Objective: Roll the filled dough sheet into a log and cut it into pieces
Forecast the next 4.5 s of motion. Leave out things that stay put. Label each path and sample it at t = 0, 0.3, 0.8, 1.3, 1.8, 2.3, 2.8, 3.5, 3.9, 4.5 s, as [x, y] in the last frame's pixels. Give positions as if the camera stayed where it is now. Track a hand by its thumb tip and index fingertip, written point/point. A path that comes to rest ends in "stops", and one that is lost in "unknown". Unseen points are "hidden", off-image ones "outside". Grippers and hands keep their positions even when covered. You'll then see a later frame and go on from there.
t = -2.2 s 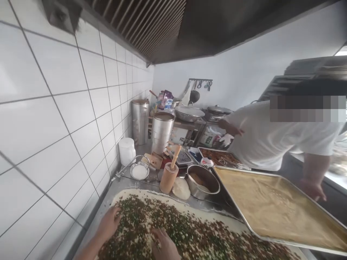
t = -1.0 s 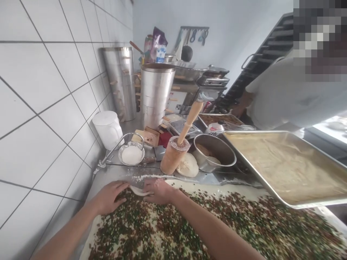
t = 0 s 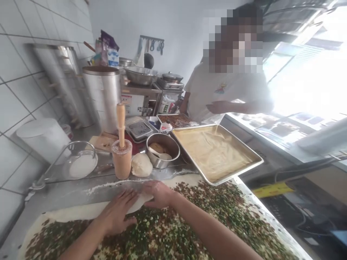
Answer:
dough sheet with meat and scallion filling: [160, 227] [182, 220] [197, 217] [216, 220] [230, 231] [231, 232] [228, 234] [212, 237] [189, 230] [111, 229]
left hand: [131, 220]/[136, 195] [162, 216]/[163, 192] [183, 210]/[184, 192] [197, 199]/[198, 185] [216, 201]/[212, 190] [232, 198]/[227, 185] [235, 194]/[229, 182] [224, 204]/[215, 188] [163, 215]/[162, 195] [47, 208]/[54, 205]
right hand: [148, 202]/[146, 192] [167, 199]/[163, 186] [187, 194]/[184, 188] [198, 195]/[194, 189] [221, 188]/[214, 184] [232, 188]/[224, 179] [237, 184]/[229, 181] [232, 205]/[224, 192] [167, 215]/[165, 195] [60, 210]/[60, 206]

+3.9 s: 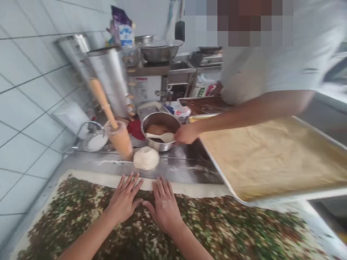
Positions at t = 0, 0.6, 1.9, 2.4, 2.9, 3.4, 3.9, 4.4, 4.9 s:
dough sheet with meat and scallion filling: [163, 222] [97, 194] [103, 192] [112, 200] [122, 211] [141, 222] [166, 231] [181, 233] [212, 242]
left hand: [142, 199]/[145, 180] [62, 166]/[67, 166] [67, 190]/[72, 173] [80, 192]/[85, 174] [107, 205]/[112, 182] [132, 210]/[137, 188] [162, 218]/[165, 191] [191, 228]/[191, 197] [229, 235]/[228, 202]
right hand: [145, 200]/[150, 182] [67, 169]/[69, 167] [87, 179]/[85, 175] [103, 182]/[103, 176] [125, 188]/[122, 180] [150, 190]/[148, 183] [170, 198]/[166, 192] [197, 201]/[192, 192] [239, 208]/[229, 199]

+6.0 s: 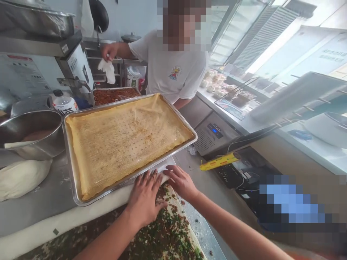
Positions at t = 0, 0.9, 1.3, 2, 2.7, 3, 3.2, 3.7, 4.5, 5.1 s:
dough sheet with meat and scallion filling: [117, 231] outside outside outside outside outside outside outside [57, 256] [108, 243]
left hand: [165, 202]/[162, 174] outside outside outside outside outside outside outside [70, 256]/[70, 220] [133, 230]/[131, 201]
right hand: [168, 177]/[162, 171] outside outside outside outside outside outside outside [91, 223]/[84, 216] [145, 198]/[134, 186]

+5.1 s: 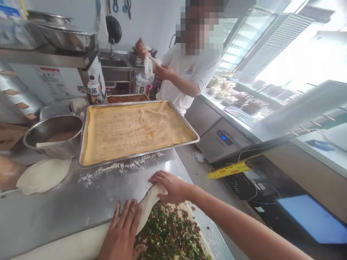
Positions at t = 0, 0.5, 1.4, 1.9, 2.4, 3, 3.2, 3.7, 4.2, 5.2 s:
dough sheet with meat and scallion filling: [125, 240] [148, 235] [152, 238] [156, 241] [160, 244] [161, 249] [156, 251] outside outside outside
left hand: [147, 231]/[146, 202] [169, 214]/[166, 189] [171, 208]/[188, 194] [182, 228]/[195, 211] [186, 227]/[197, 210] [180, 220]/[188, 205] [169, 208]/[169, 192] [130, 234]/[134, 206] outside outside
right hand: [157, 201]/[147, 188] [179, 192]/[173, 188] [192, 204]/[186, 190] [206, 209]/[200, 195] [198, 211]/[193, 207] [206, 251]/[200, 250] [199, 215]/[192, 211] [139, 230]/[135, 208] outside outside

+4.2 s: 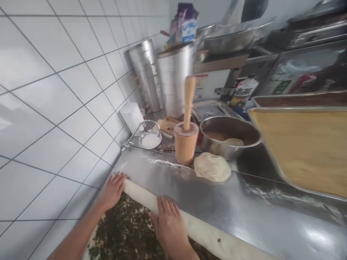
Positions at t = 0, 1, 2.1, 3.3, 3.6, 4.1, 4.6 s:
dough sheet with meat and scallion filling: [173, 233] [142, 217] [163, 221] [182, 242] [187, 244] [190, 253] outside
left hand: [126, 185]/[129, 176] [107, 207]/[109, 190] [117, 205]/[123, 192] [124, 223]/[138, 208] [130, 210]/[140, 195] [143, 232]/[152, 214] outside/[199, 246]
right hand: [153, 211]/[156, 198] [122, 185]/[127, 179] [129, 203]/[124, 189] [144, 219]/[141, 213] [147, 212]/[142, 204] [163, 234]/[156, 220] outside/[211, 243]

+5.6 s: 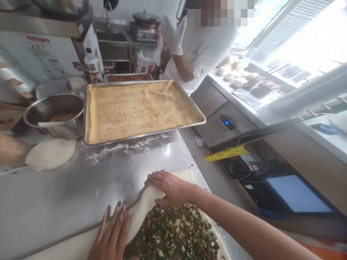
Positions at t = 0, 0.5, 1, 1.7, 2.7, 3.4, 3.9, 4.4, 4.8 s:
dough sheet with meat and scallion filling: [141, 235] [169, 228] [180, 228] [175, 233] outside outside outside outside outside
left hand: [138, 237]/[138, 211] [169, 216]/[170, 191] [174, 200]/[181, 182] [174, 199]/[183, 186] outside unknown
right hand: [154, 208]/[144, 192] [179, 198]/[172, 193] [189, 193]/[185, 184] [196, 196]/[192, 187] unknown

